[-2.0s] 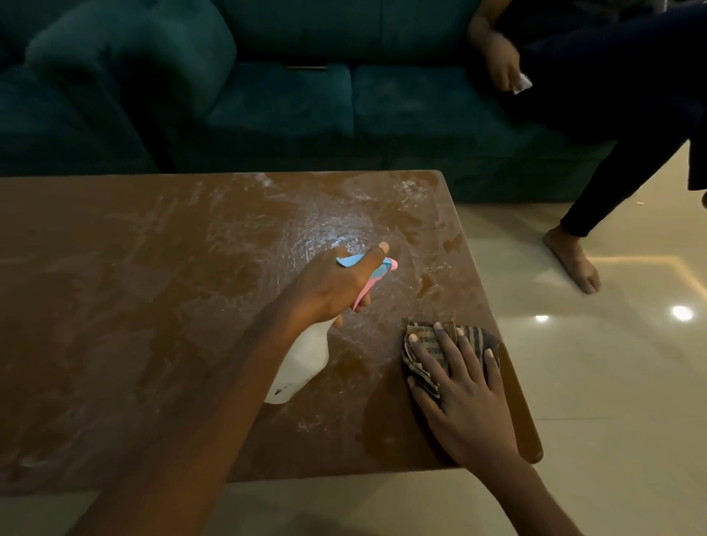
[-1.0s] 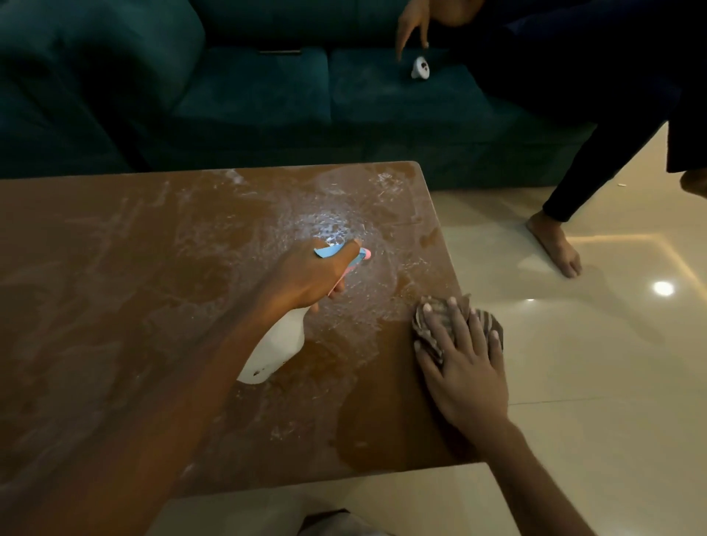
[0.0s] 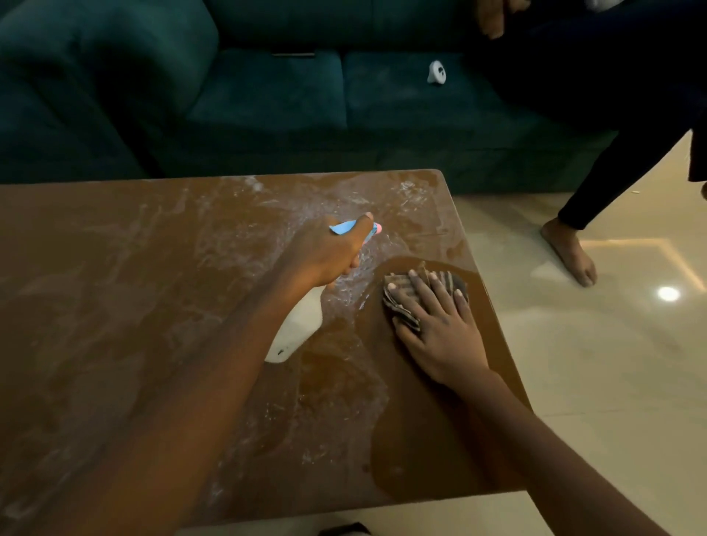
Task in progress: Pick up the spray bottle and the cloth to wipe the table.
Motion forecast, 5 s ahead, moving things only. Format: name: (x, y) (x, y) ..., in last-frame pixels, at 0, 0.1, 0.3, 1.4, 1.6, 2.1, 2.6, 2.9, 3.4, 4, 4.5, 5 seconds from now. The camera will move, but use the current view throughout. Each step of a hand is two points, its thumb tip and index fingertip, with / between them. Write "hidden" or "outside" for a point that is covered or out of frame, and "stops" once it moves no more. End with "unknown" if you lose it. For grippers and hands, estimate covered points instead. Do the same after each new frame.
white spray bottle with blue and pink trigger: (309, 300) (313, 284) (321, 267) (302, 250) (316, 238) (332, 214) (323, 212) (315, 208) (311, 208) (264, 230) (231, 239) (226, 238)
dark striped cloth: (424, 298) (431, 296) (433, 297) (394, 245) (431, 246) (435, 236) (391, 175) (414, 191) (391, 189) (392, 190) (351, 175) (365, 181)
left hand: (366, 213)/(358, 247) (377, 204)/(363, 237) (387, 199)/(369, 228) (334, 159)/(337, 200) (359, 159)/(354, 195) (377, 145)/(363, 166) (354, 129)/(354, 168) (333, 121)/(340, 159) (325, 122)/(334, 162) (301, 153)/(292, 182) (234, 141)/(249, 181) (222, 140)/(243, 173)
right hand: (398, 319)/(394, 281) (404, 315)/(404, 278) (406, 314)/(408, 277) (374, 266)/(367, 236) (407, 260)/(406, 231) (410, 250)/(410, 223) (366, 186)/(366, 169) (396, 205)/(394, 183) (371, 203)/(365, 181) (372, 203)/(368, 181) (324, 185)/(324, 167) (342, 191)/(342, 173)

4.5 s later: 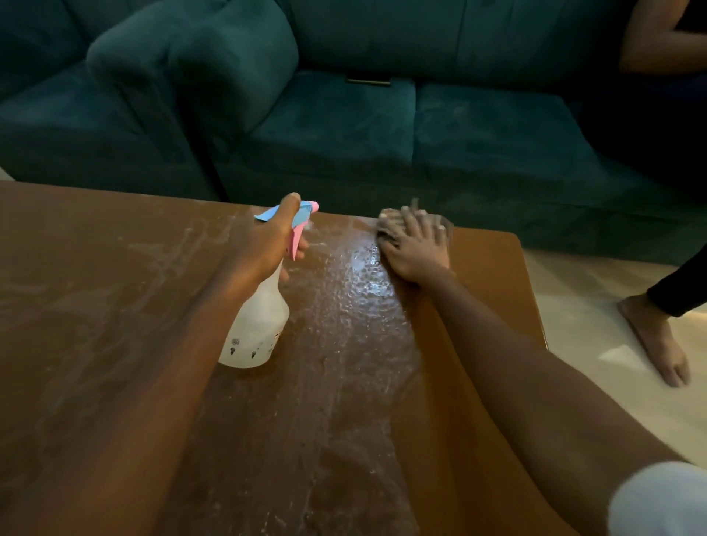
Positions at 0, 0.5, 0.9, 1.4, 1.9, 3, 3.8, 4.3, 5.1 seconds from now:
white spray bottle with blue and pink trigger: (267, 297) (261, 297) (261, 297) (267, 298) (245, 348) (190, 392) (180, 391) (178, 397) (86, 511)
dark striped cloth: (413, 230) (429, 240) (352, 253) (427, 268) (430, 277) (414, 306) (351, 288) (403, 354) (398, 357)
left hand: (290, 191)/(299, 231) (277, 189)/(293, 224) (277, 188)/(293, 234) (297, 193)/(307, 236) (302, 243)/(295, 279) (229, 272)/(241, 312) (200, 263)/(224, 303) (205, 275)/(226, 314) (170, 369)/(168, 417)
right hand: (381, 238)/(384, 216) (400, 249)/(403, 226) (332, 274)/(325, 247) (396, 277)/(400, 248) (395, 286)/(400, 258) (371, 309)/(385, 279) (312, 300)/(323, 268) (369, 369)/(371, 329) (355, 366)/(365, 327)

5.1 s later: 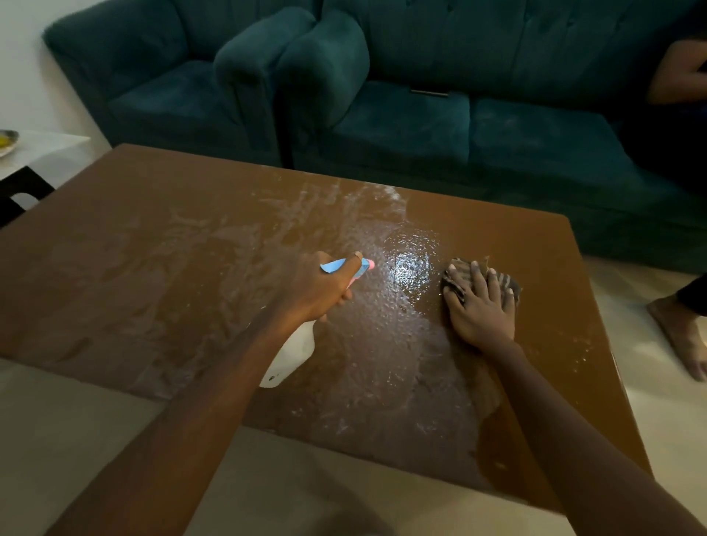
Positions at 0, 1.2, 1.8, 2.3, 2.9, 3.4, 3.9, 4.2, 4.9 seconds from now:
white spray bottle with blue and pink trigger: (302, 332) (308, 344) (266, 459) (240, 468) (233, 449) (236, 456) (196, 484) (170, 489) (147, 457)
dark striped cloth: (479, 286) (485, 342) (488, 348) (488, 352) (373, 405) (412, 383) (442, 408) (420, 375) (364, 357)
left hand: (356, 252)/(350, 284) (389, 277)/(369, 315) (339, 360)/(326, 389) (306, 369)/(304, 404) (266, 339)/(287, 372) (272, 348)/(286, 384) (257, 378)/(260, 413) (223, 380)/(231, 416) (168, 341)/(195, 372)
right hand: (446, 290)/(451, 267) (457, 356)/(456, 320) (456, 360)/(458, 323) (455, 361)/(459, 325) (347, 438)/(343, 390) (375, 398)/(380, 353) (410, 426)/(414, 376) (385, 387)/(393, 344) (329, 370)/(337, 329)

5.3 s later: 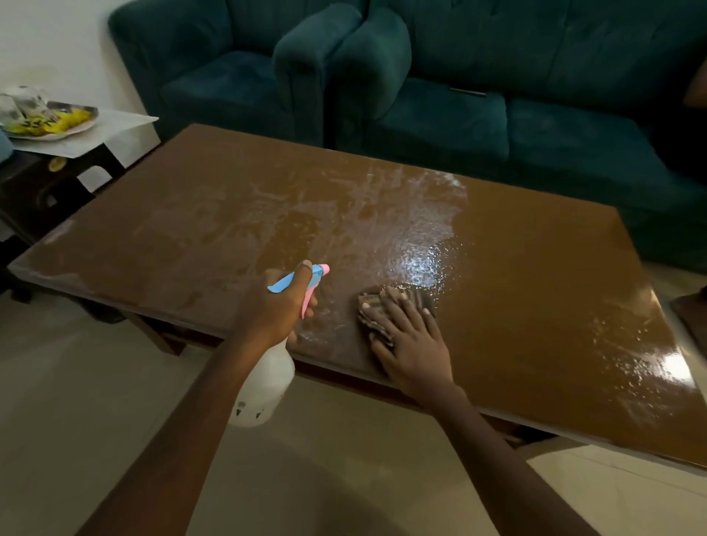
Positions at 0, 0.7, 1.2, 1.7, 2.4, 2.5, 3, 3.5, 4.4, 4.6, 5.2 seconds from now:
white spray bottle with blue and pink trigger: (275, 356) (324, 294) (322, 281) (311, 278) (326, 253) (333, 241) (348, 223) (343, 219) (375, 195) (368, 192) (362, 187)
dark striped cloth: (394, 313) (454, 295) (443, 246) (447, 255) (428, 252) (436, 253) (460, 246) (432, 206) (467, 217) (479, 212) (425, 179)
left hand: (302, 259)/(311, 291) (380, 225)/(368, 248) (358, 205)/(355, 236) (336, 197)/(342, 229) (368, 187)/(364, 221) (378, 178)/(372, 209) (396, 167)/(385, 196) (377, 155)/(375, 184) (419, 143)/(406, 168) (404, 132)/(399, 159) (380, 121)/(384, 151)
right hand: (375, 336)/(369, 302) (428, 308)/(431, 278) (412, 249)/(420, 229) (424, 268)/(424, 243) (408, 264)/(406, 240) (413, 263)/(413, 238) (441, 255)/(441, 232) (406, 209)/(412, 192) (448, 223)/(446, 206) (457, 217)/(460, 200) (407, 187)/(406, 169)

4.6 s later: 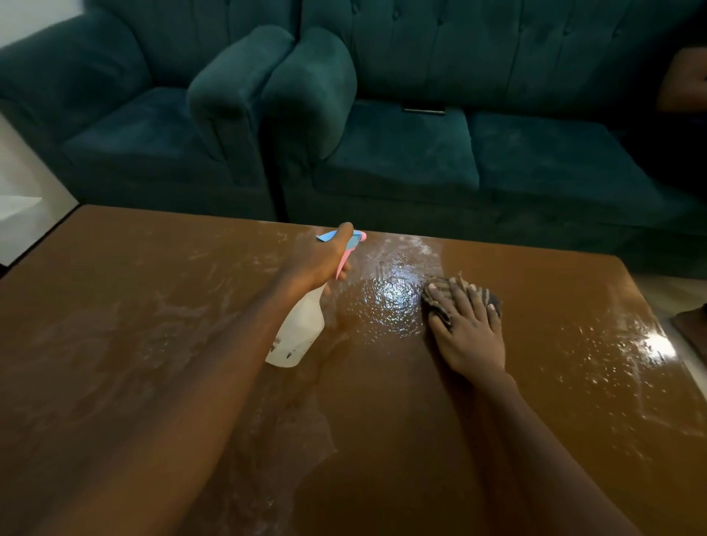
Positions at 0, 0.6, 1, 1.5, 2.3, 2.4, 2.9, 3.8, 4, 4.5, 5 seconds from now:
white spray bottle with blue and pink trigger: (308, 306) (296, 307) (297, 308) (292, 306) (245, 277) (239, 278) (204, 287) (202, 286) (206, 286) (190, 288) (166, 284)
dark striped cloth: (461, 303) (385, 256) (439, 249) (387, 256) (388, 259) (387, 259) (341, 232) (320, 259) (331, 266) (337, 263) (337, 257)
left hand: (345, 221)/(345, 253) (308, 213)/(322, 249) (308, 215)/(321, 249) (295, 213)/(313, 244) (288, 207)/(284, 232) (279, 205)/(276, 231) (220, 198)/(234, 230) (215, 197)/(232, 229) (215, 197)/(231, 228) (222, 206)/(226, 235) (198, 205)/(202, 236)
right hand: (433, 313)/(433, 284) (363, 271)/(360, 245) (413, 257)/(416, 236) (362, 268)/(362, 245) (366, 268)/(367, 245) (366, 268)/(367, 244) (311, 239)/(317, 219) (299, 275)/(294, 248) (309, 282)/(305, 257) (312, 270)/(317, 244) (312, 263)/(320, 239)

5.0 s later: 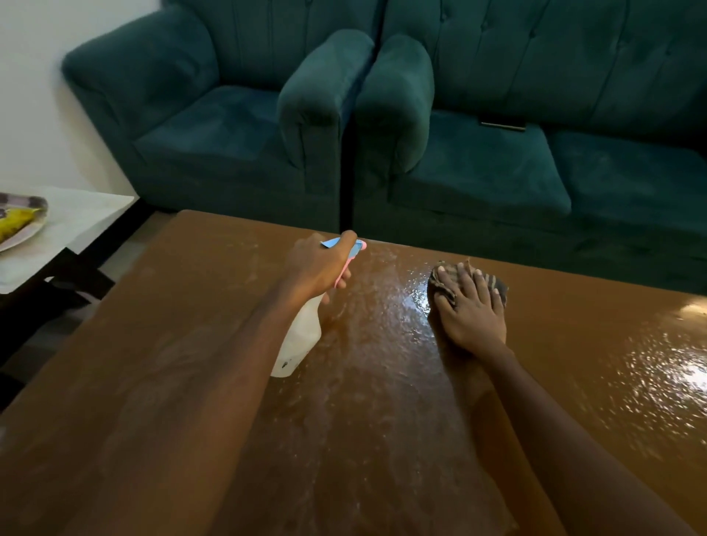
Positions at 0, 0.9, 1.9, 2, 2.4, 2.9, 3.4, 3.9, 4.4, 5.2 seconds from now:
white spray bottle with blue and pink trigger: (308, 313) (292, 311) (335, 434) (327, 439) (287, 447) (281, 453) outside outside outside outside
dark striped cloth: (466, 288) (443, 275) (515, 363) (521, 372) (410, 368) (445, 363) (520, 469) (441, 486) outside outside
left hand: (348, 229)/(345, 262) (317, 216)/(325, 250) (417, 343)/(394, 367) (406, 347)/(383, 363) (339, 328)/(338, 366) (329, 334)/(334, 374) (387, 445)/(362, 490) (342, 447)/(321, 483) (362, 441)/(351, 498) outside
right hand: (439, 294)/(442, 266) (412, 279)/(417, 256) (482, 373)/(482, 337) (487, 380)/(488, 343) (374, 388)/(376, 346) (410, 376)/(413, 336) (484, 486)/(481, 429) (395, 510)/(402, 440) outside/(472, 481) outside

